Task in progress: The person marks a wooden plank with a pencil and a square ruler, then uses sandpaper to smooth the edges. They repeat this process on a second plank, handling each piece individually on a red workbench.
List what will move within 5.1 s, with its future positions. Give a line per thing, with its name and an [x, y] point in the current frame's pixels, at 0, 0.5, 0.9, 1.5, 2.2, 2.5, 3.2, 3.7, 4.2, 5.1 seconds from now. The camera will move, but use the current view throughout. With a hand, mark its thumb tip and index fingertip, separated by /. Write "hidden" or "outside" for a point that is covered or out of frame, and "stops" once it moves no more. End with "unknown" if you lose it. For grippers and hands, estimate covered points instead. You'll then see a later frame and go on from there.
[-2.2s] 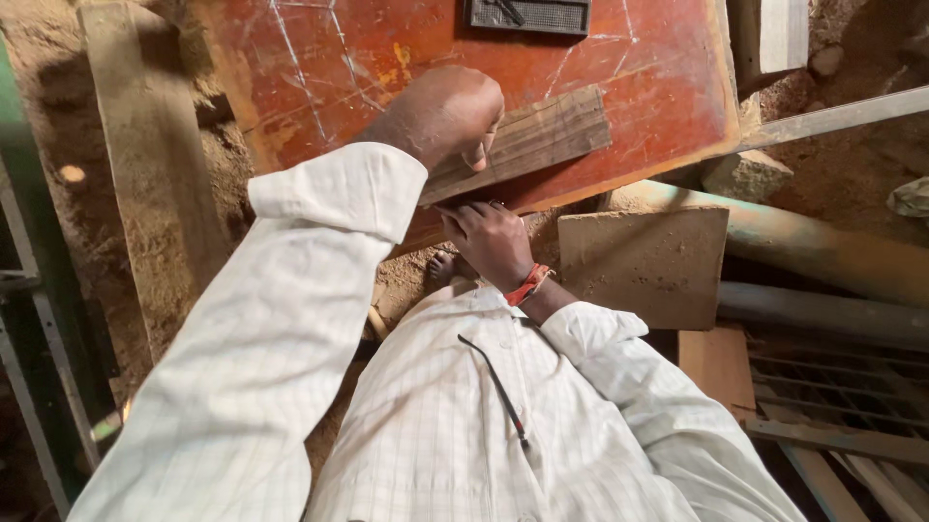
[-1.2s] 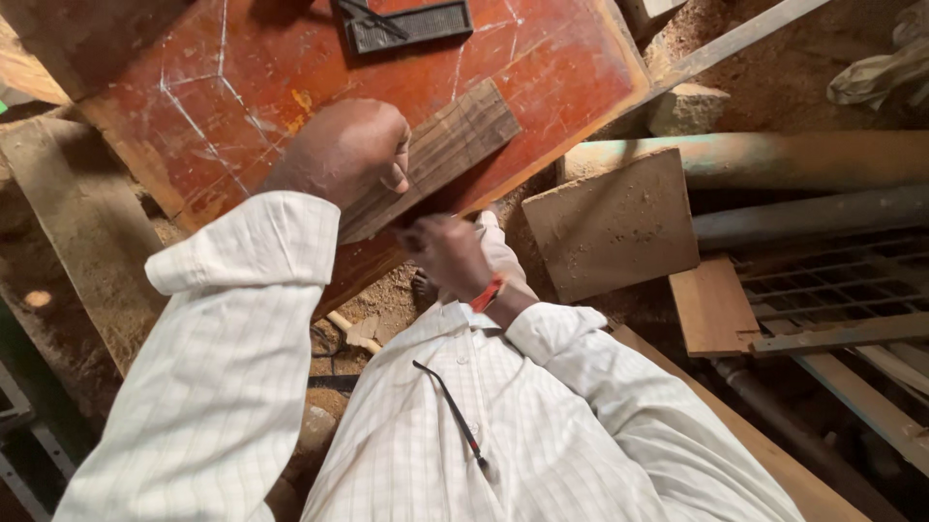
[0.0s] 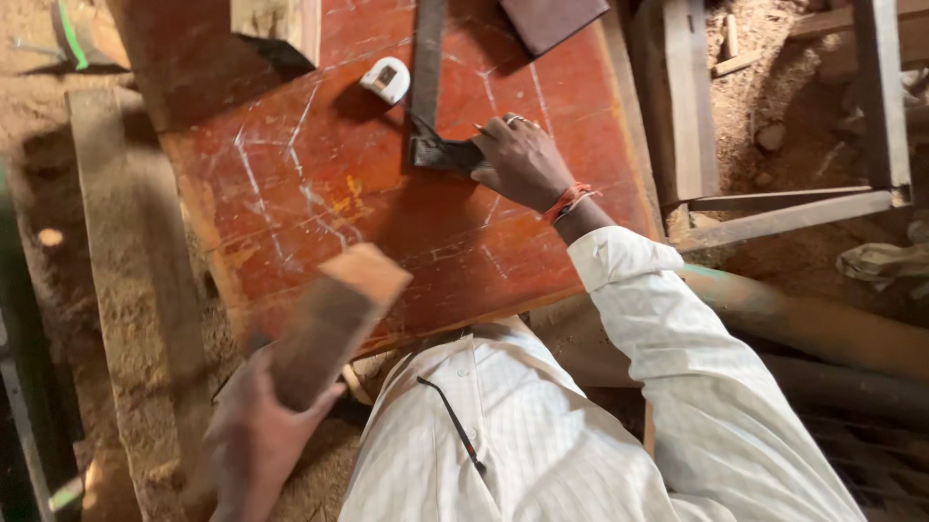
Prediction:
wooden plank with angled end: [316, 348] [199, 463] [159, 471] [204, 357] [523, 194] [531, 202] stops
black try square: [424, 123] [312, 211] [185, 210] [202, 138] stops
left hand: [336, 389]/[269, 350] [231, 471]/[193, 480] [198, 487]/[174, 469] [217, 399]/[158, 343] [533, 222]/[504, 176] [538, 225]/[529, 141] [537, 220]/[561, 144] stops
right hand: [475, 180]/[476, 140] [414, 251]/[404, 216] [269, 251]/[254, 215] [416, 277]/[411, 263] [473, 325]/[485, 301] [438, 330]/[439, 307] [452, 307]/[431, 297] [447, 309]/[426, 304] stops

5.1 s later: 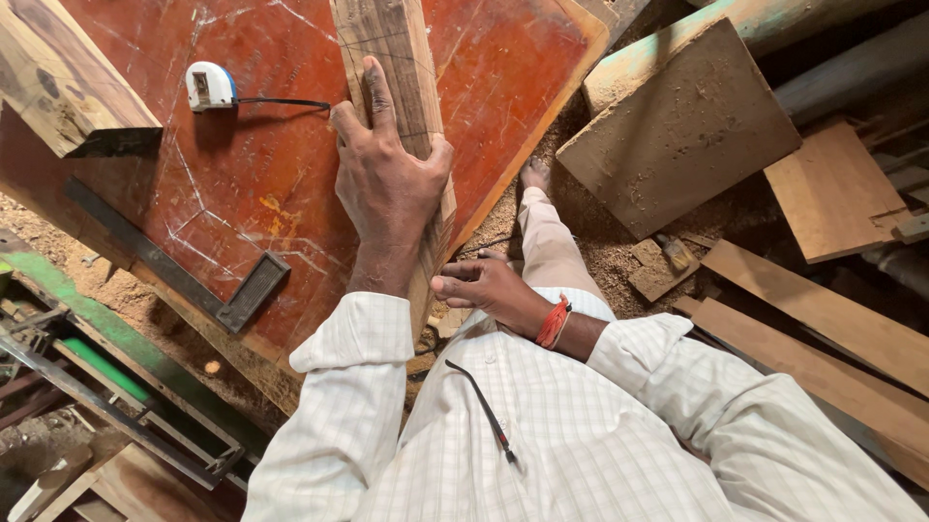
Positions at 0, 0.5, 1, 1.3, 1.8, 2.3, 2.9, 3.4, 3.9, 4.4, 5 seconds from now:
wooden plank with angled end: [406, 128] [403, 125] [377, 116] [367, 108] [371, 102] [375, 98] [343, 201] [363, 287] [360, 294] [349, 298] [334, 299]
pencil: hidden hidden [525, 185] hidden hidden hidden hidden hidden hidden hidden outside
left hand: [432, 140]/[362, 60] [427, 118]/[362, 63] [393, 121]/[348, 69] [386, 123]/[336, 71] [390, 119]/[341, 68] [393, 119]/[343, 68] [362, 158]/[309, 116] [371, 225]/[325, 185] [364, 225]/[319, 186] [353, 227]/[304, 190] [368, 236]/[275, 209]
right hand: [439, 282]/[439, 279] [445, 280]/[444, 276] [527, 194]/[524, 186] [457, 49]/[443, 36] [423, 38]/[425, 47] [449, 71]/[446, 79] [488, 107]/[470, 86] [278, 203]/[274, 209] [321, 209]/[322, 204] [328, 194]/[328, 192] outside/[177, 7]

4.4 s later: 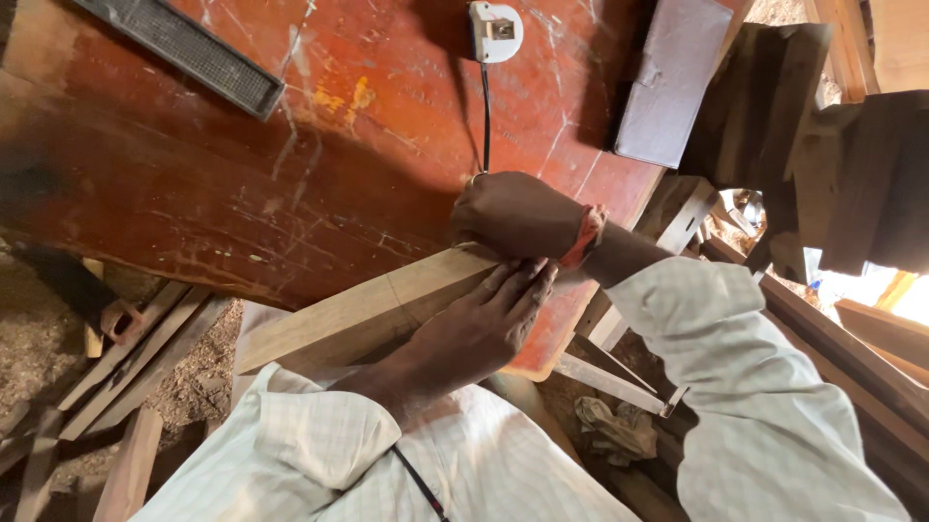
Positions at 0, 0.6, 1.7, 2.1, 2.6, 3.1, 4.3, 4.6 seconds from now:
wooden plank with angled end: [399, 307] [431, 325] [149, 358] [154, 327] [226, 264] [365, 324] [694, 435] [707, 425]
white chalk piece: [570, 180] [570, 180] [653, 150] [657, 156] [432, 167] [452, 119] stops
flat maroon case: [672, 80] [672, 80] [672, 80] [672, 80] [672, 80] [672, 80] [718, 93] [633, 213]
left hand: [509, 321]/[541, 275] [524, 356]/[546, 279] [194, 421]/[140, 390] [190, 406]/[116, 341] [214, 349]/[141, 264] [288, 375]/[325, 276] [725, 94]/[775, 148] [588, 239]/[728, 244]
right hand: [487, 238]/[486, 234] [687, 172]/[670, 154] [660, 170]/[675, 170] [664, 173]/[674, 179] [444, 200]/[455, 199] [513, 409]/[599, 368] [634, 476]/[664, 481] [651, 469]/[686, 472]

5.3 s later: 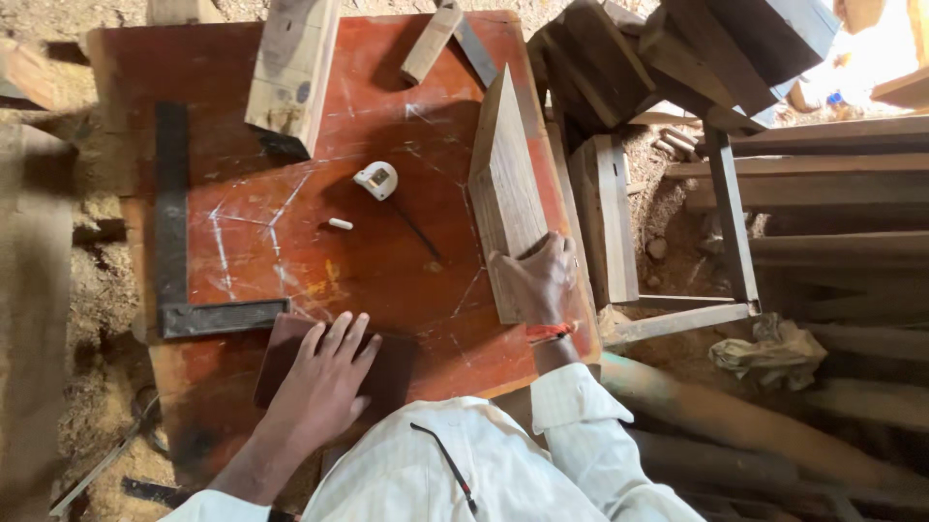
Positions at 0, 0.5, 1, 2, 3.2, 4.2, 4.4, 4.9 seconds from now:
wooden plank with angled end: [508, 200] [499, 190] [499, 195] [504, 195] [489, 215] [479, 200] [475, 184] [475, 186]
pencil: hidden [553, 276] [554, 280] [579, 316] hidden hidden [565, 193] [507, 150]
flat maroon case: [337, 370] [318, 369] stops
left hand: [360, 401]/[375, 333] [474, 327]/[452, 289] [511, 305]/[480, 283] [503, 299]/[496, 293] [499, 319]/[463, 286] [488, 310]/[466, 311] [485, 299]/[469, 299] [481, 298]/[446, 321]
right hand: [492, 254]/[537, 245] [501, 310]/[540, 286] [504, 310]/[545, 276] [554, 335]/[569, 308] [545, 180]/[515, 175] [555, 198]/[554, 186] [567, 200]/[559, 190] [509, 155]/[507, 147]

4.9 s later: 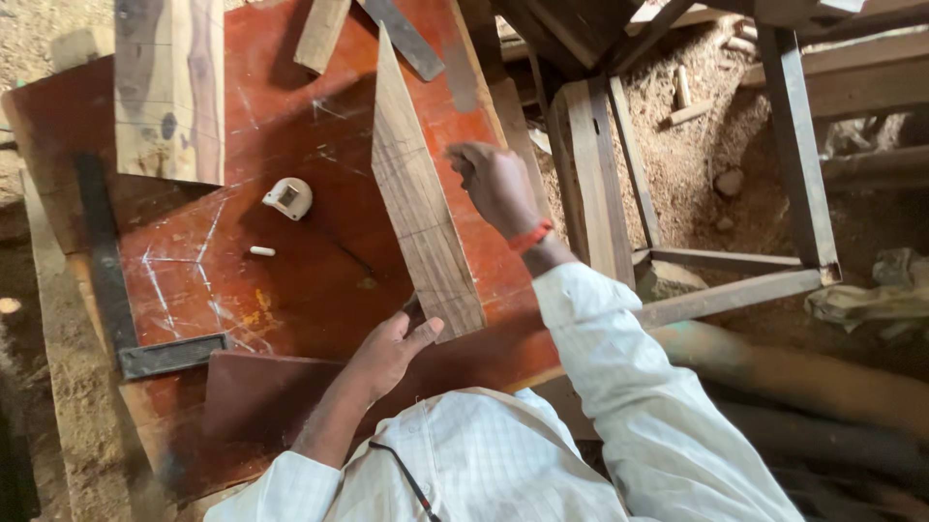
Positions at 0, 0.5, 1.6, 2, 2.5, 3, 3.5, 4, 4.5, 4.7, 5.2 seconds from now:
wooden plank with angled end: [421, 200] [421, 196] [454, 194] [457, 185] [448, 200] [451, 176] [448, 178] [446, 183] [512, 194] [541, 230] [534, 246]
pencil: [453, 155] hidden [547, 316] [465, 318] [409, 183] [392, 237] [374, 293] [356, 351] [251, 382] [246, 364] [293, 365]
left hand: [439, 323]/[411, 344] [440, 317]/[405, 342] [466, 313]/[444, 300] [463, 328]/[476, 335] [406, 187]/[406, 199] [438, 242]/[442, 252] [415, 170]/[422, 178] [347, 351]/[352, 350] [266, 368]/[263, 381] [263, 359]/[251, 377] [304, 362]/[290, 357]
right hand: [456, 161]/[453, 152] [468, 222]/[468, 220] [556, 332]/[552, 319] [483, 343]/[482, 337] [480, 268]/[484, 248] [475, 258]/[482, 240] [476, 259]/[481, 241] [481, 264]/[511, 215] [541, 298]/[591, 218] [574, 344]/[616, 265] [556, 350]/[609, 282]

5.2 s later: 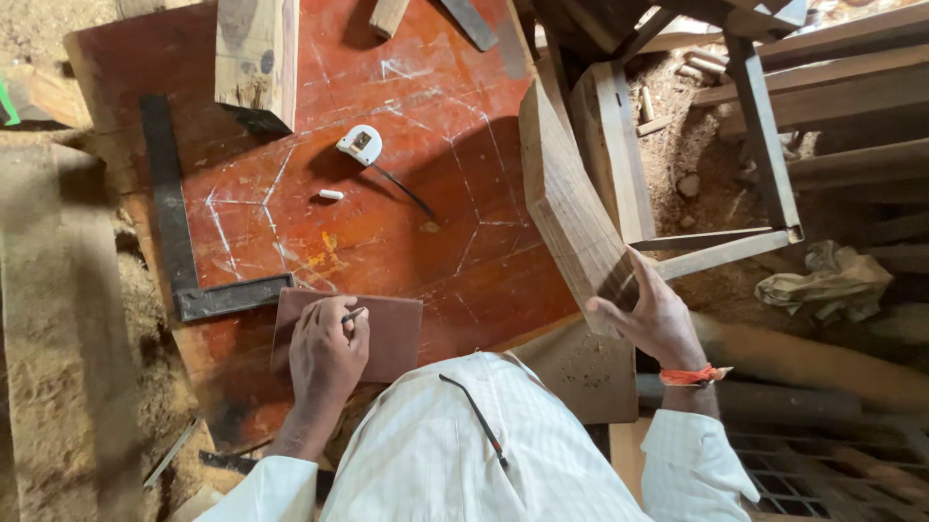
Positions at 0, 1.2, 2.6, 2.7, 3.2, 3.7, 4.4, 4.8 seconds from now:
wooden plank with angled end: [572, 210] [518, 246] [548, 187] [547, 183] [571, 185] [445, 91] [423, 72] [359, 81]
pencil: [353, 315] [223, 412] hidden hidden hidden hidden [208, 225] [263, 246]
white tape measure: [360, 145] [360, 145] [360, 145] [360, 145] [392, 147] [376, 259] stops
thick two-tone wooden block: [257, 61] [257, 61] [257, 61] [257, 61] [257, 61] outside [201, 151] [189, 169]
left hand: [363, 313]/[351, 307] [270, 390]/[218, 394] [365, 236]/[354, 238] [377, 189]/[359, 182] [389, 168]/[385, 157] [329, 74]/[254, 52] [260, 223]/[200, 240] [278, 226]/[253, 224]
right hand: [592, 305]/[636, 245] [558, 227]/[557, 220] [541, 239]/[600, 169] [541, 246]/[597, 171] [580, 233]/[613, 167] [488, 144]/[482, 61] [469, 131]/[461, 59] [409, 126]/[410, 42]

